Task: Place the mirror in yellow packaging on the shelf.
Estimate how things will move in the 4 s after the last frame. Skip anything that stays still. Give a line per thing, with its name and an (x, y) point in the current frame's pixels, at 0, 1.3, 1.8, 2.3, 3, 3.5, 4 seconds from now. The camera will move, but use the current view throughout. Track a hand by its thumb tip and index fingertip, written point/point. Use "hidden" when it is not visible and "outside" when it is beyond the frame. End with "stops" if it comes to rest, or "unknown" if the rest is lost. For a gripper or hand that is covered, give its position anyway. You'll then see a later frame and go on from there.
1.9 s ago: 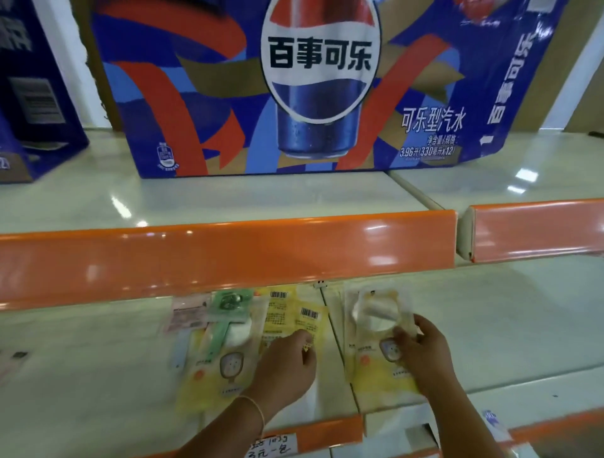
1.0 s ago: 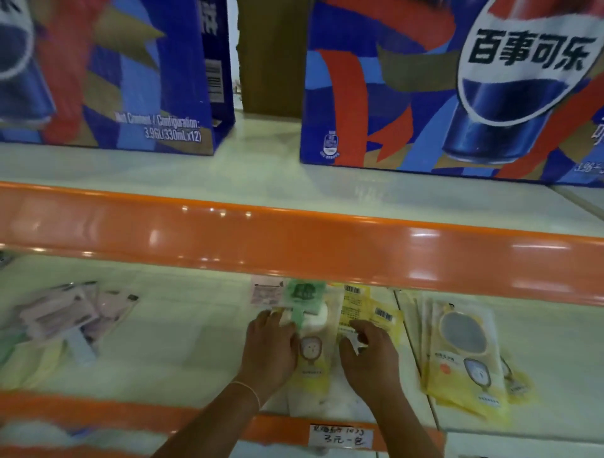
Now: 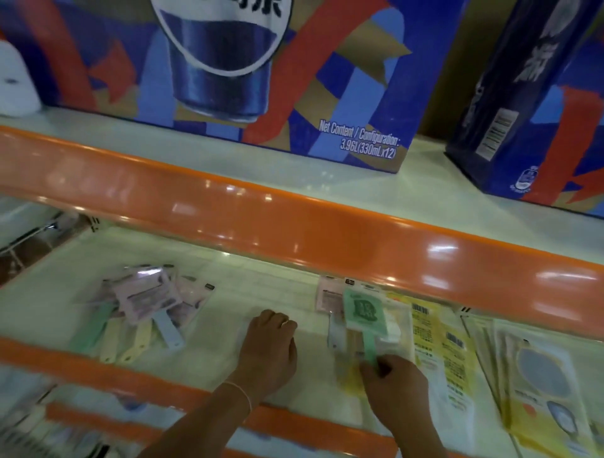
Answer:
green comb in packaging: (365, 319) (164, 289) stops
blue comb in packaging: (332, 304) (332, 304) (336, 303) (325, 318) (311, 316) (272, 303) (196, 283)
left hand: (288, 345)/(292, 337) (180, 347)/(174, 351) (304, 360)/(300, 348) (299, 330)/(297, 323) (292, 315)/(293, 326) (241, 324)/(237, 337) (201, 342)/(195, 360)
right hand: (363, 360)/(376, 384) (306, 321)/(312, 312) (331, 340)/(341, 349) (336, 365)/(332, 365) (319, 371)/(321, 381) (287, 343)/(296, 362) (221, 312)/(235, 328)

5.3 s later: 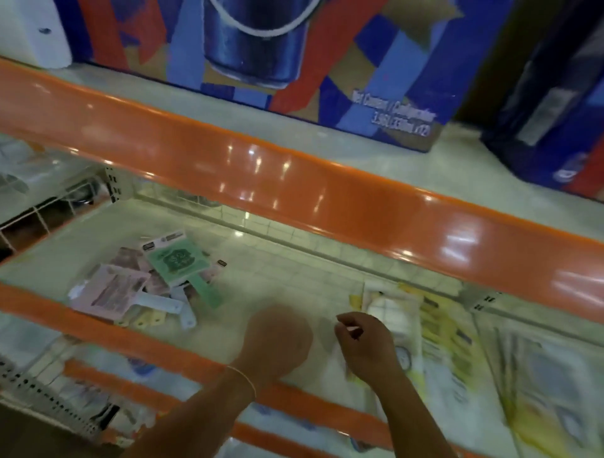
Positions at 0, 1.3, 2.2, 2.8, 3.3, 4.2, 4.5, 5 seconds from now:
mirror in yellow packaging: (400, 335) (444, 369) (558, 402) (564, 407) (564, 407) (564, 407) (564, 407) hidden
mirror in yellow packaging: hidden (405, 345) (405, 345) (405, 345) (405, 345) (409, 367) (463, 389) (560, 405)
left hand: (306, 325)/(292, 343) (415, 348)/(412, 363) (537, 380)/(534, 385) (438, 336)/(441, 329) (367, 338)/(341, 341) (386, 336)/(389, 331) (445, 353)/(450, 355) (526, 382)/(511, 352)
right hand: (337, 321)/(337, 315) (475, 400)/(471, 358) (593, 416)/(595, 400) (505, 377)/(510, 362) (401, 357)/(417, 333) (435, 386)/(430, 362) (488, 401)/(491, 379) outside

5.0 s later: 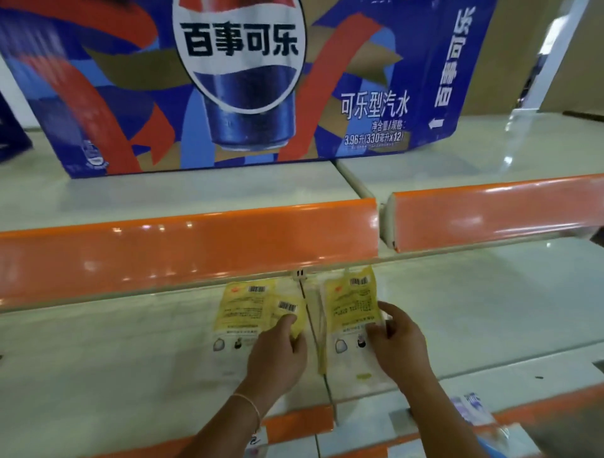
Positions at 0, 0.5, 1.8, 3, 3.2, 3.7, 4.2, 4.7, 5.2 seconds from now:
mirror in yellow packaging: (355, 329) (355, 332) (337, 333) stops
mirror in yellow packaging: (240, 326) (240, 326) (210, 349) (293, 330) (347, 322) (375, 323) (372, 320) stops
mirror in yellow packaging: (288, 319) (288, 319) (288, 319) (288, 319) (288, 319) (288, 319) (288, 319) (268, 348) (249, 352)
left hand: (304, 327)/(298, 306) (295, 336)/(292, 314) (174, 370)/(173, 352) (251, 328)/(257, 337) (290, 331)/(294, 333) (287, 340)/(272, 325) (257, 362)/(248, 357) (241, 374)/(245, 366) (222, 362)/(220, 345)
right hand: (374, 323)/(375, 302) (368, 323)/(373, 305) (227, 375)/(245, 329) (311, 351)/(315, 334) (364, 340)/(369, 325) (390, 342)/(397, 343) (339, 335)/(342, 319) (275, 355)/(293, 330) (246, 363)/(250, 347)

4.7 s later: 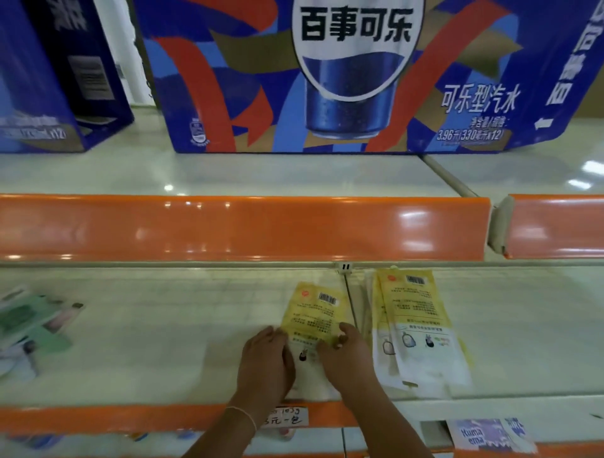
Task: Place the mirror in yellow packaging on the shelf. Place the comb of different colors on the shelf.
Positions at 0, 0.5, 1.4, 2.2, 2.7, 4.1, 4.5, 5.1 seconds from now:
mirror in yellow packaging: (311, 335) (292, 336) (371, 317) (410, 327) (412, 326) hidden hidden hidden
green comb in packaging: (24, 319) (24, 319) (24, 319) (24, 319) (24, 319) (24, 319) (24, 319) (9, 320)
left hand: (285, 355)/(288, 348) (269, 341)/(268, 325) (302, 329)/(304, 328) (338, 351)/(341, 339) (265, 334)/(269, 333) (66, 348)/(83, 338) outside outside
right hand: (320, 343)/(338, 322) (293, 345)/(297, 332) (394, 330)/(390, 330) (429, 338)/(451, 328) (329, 346)/(331, 335) (131, 351)/(136, 336) (57, 337)/(75, 321) outside/(46, 321)

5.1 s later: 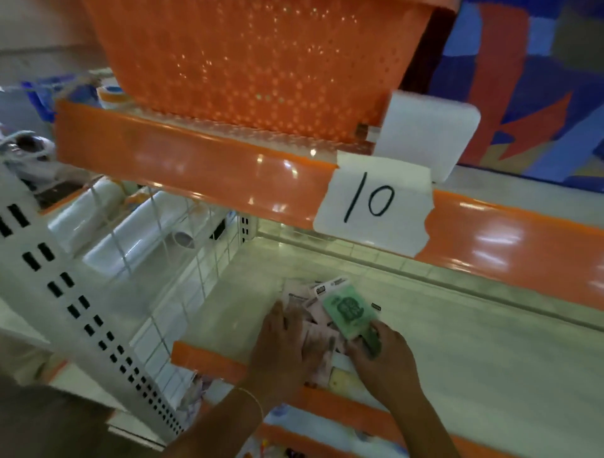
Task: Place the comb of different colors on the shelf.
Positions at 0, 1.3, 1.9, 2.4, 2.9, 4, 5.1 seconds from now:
green comb in packaging: (350, 313) (437, 331) (461, 336) stops
blue comb in packaging: (316, 345) (339, 350) (334, 334) (309, 313) (298, 307) (286, 316) (286, 316)
blue comb in packaging: (399, 337) (399, 337) (399, 337) (399, 337) (399, 337) (417, 333) (293, 306)
left hand: (322, 334)/(301, 303) (342, 352)/(319, 324) (309, 329)/(311, 320) (283, 304)/(291, 307) (291, 318)/(291, 308) (304, 332)/(290, 308) (272, 304)/(271, 311)
right hand: (349, 340)/(370, 320) (431, 363)/(442, 361) (318, 344)/(341, 333) (287, 330)/(290, 320) (304, 342)/(296, 329) (420, 379)/(424, 368) (294, 340)/(295, 331)

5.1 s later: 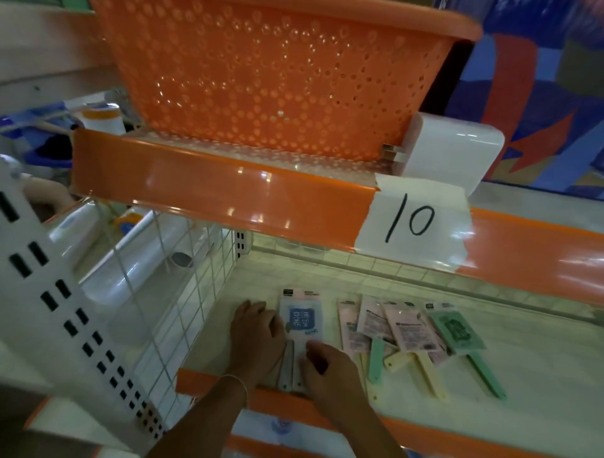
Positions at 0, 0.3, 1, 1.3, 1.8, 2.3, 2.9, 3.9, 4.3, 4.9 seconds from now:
yellow comb in packaging: (354, 330) (354, 330) (354, 330) (354, 330) (354, 330) (354, 330) (366, 324) (385, 334) (367, 327) (357, 328)
left hand: (276, 320)/(274, 327) (275, 319)/(273, 324) (279, 323)/(277, 332) (280, 325)/(277, 331) (276, 327)/(274, 332) (272, 323)/(266, 325) (384, 347)/(377, 324) (377, 360)/(382, 327) (368, 338)/(372, 321) (294, 301)/(293, 298)
right hand: (304, 356)/(303, 346) (307, 350)/(311, 339) (310, 352)/(310, 335) (314, 350)/(310, 337) (316, 350)/(309, 335) (335, 354)/(330, 340) (383, 375)/(376, 360) (435, 386)/(424, 379) (388, 349)/(386, 339) (361, 334)/(370, 317)

